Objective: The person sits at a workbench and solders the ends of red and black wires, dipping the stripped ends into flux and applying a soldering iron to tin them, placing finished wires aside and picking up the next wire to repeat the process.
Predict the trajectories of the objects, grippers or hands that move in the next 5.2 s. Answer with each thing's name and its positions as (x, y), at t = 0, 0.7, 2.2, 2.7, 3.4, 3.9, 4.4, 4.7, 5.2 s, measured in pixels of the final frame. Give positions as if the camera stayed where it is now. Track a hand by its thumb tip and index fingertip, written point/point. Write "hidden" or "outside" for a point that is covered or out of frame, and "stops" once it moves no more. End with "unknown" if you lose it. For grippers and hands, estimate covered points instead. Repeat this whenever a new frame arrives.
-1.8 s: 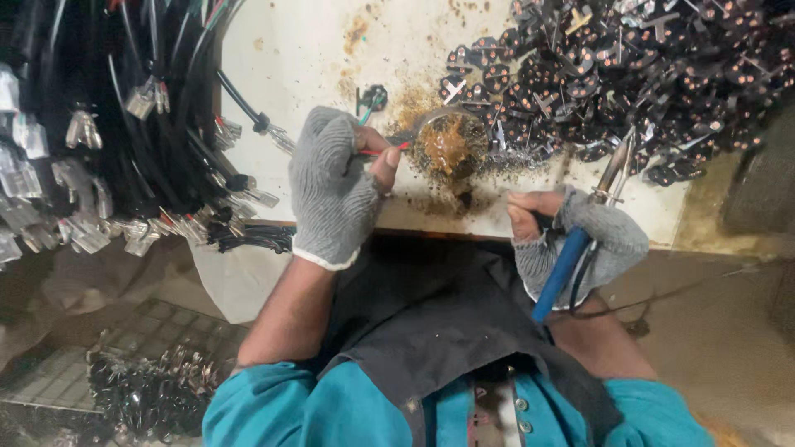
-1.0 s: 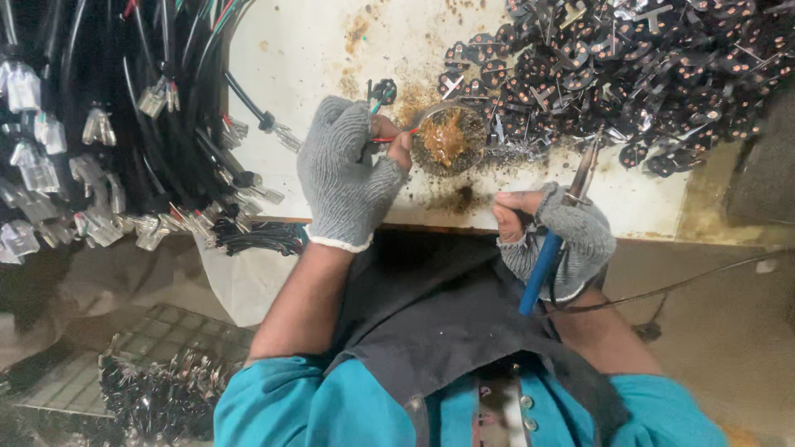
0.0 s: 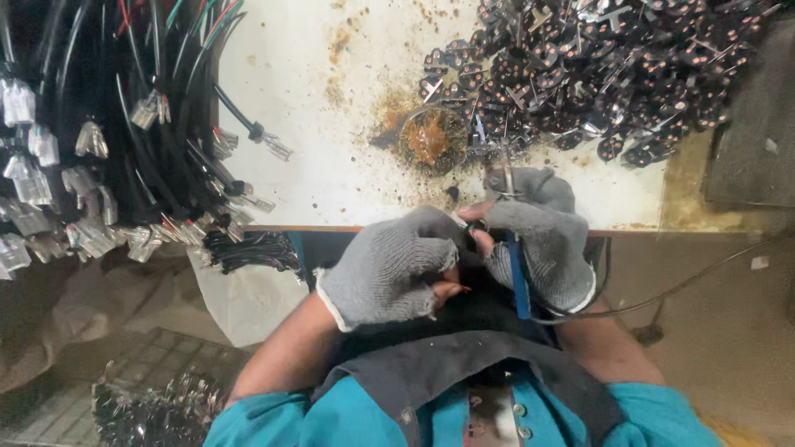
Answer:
blue-handled soldering iron: (513, 236) (503, 229) (502, 287) (505, 277) (507, 284) (506, 282) (520, 276) (599, 221) (580, 189)
black cable with red and green wires and round contact disc: (455, 251) (449, 216) (444, 219) (447, 212) stops
left hand: (447, 286)/(441, 268) (440, 227)/(439, 212) (444, 239)/(439, 222) (444, 234)/(441, 217) (443, 239)/(440, 217) (445, 239)/(440, 220) (447, 237)/(442, 218) (446, 236)/(439, 221) (446, 234)/(434, 221)
right hand: (471, 229)/(474, 213) (461, 223)/(477, 220) (478, 280)/(495, 295) (482, 262)/(495, 282) (480, 267)/(497, 295) (481, 271)/(486, 275) (502, 247)/(504, 248) (548, 222)/(575, 196) (523, 174)/(540, 177)

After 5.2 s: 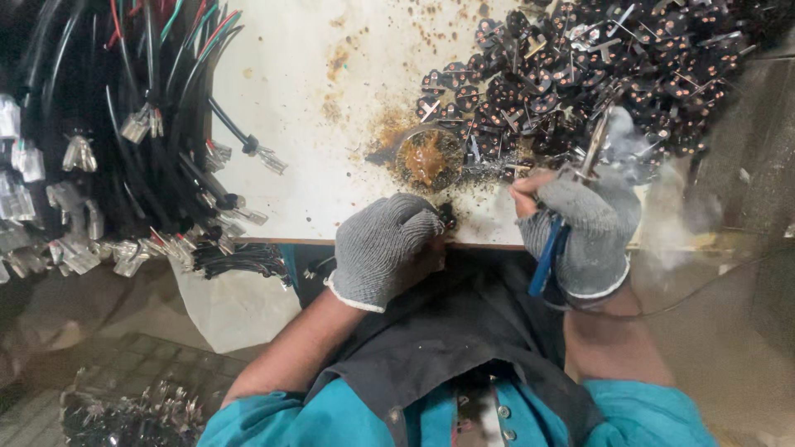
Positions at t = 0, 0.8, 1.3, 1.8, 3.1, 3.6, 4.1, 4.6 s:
blue-handled soldering iron: (568, 209) (518, 224) (511, 229) (500, 266) (510, 225) (508, 241) (502, 240) (542, 279)
black cable with red and green wires and round contact disc: (442, 226) (444, 225) (445, 225) (445, 226) (418, 63) hidden hidden hidden
black cable with stripped wire ends: hidden hidden hidden hidden hidden hidden (56, 251) (428, 294)
small black contact disc: hidden (477, 200) (479, 196) (466, 218) (465, 204) (448, 213) stops
left hand: (437, 247)/(426, 235) (439, 242)/(431, 230) (440, 244)/(433, 230) (443, 260)/(432, 228) (512, 99)/(509, 6) (151, 176)/(150, 175) (132, 234)/(142, 237) (386, 333)/(404, 292)
right hand: (514, 191)/(530, 196) (488, 206)/(491, 198) (484, 212)/(489, 202) (477, 237)/(477, 214) (477, 213)/(491, 207) (459, 225)/(470, 213) (453, 229)/(465, 204) (465, 281)/(462, 269)

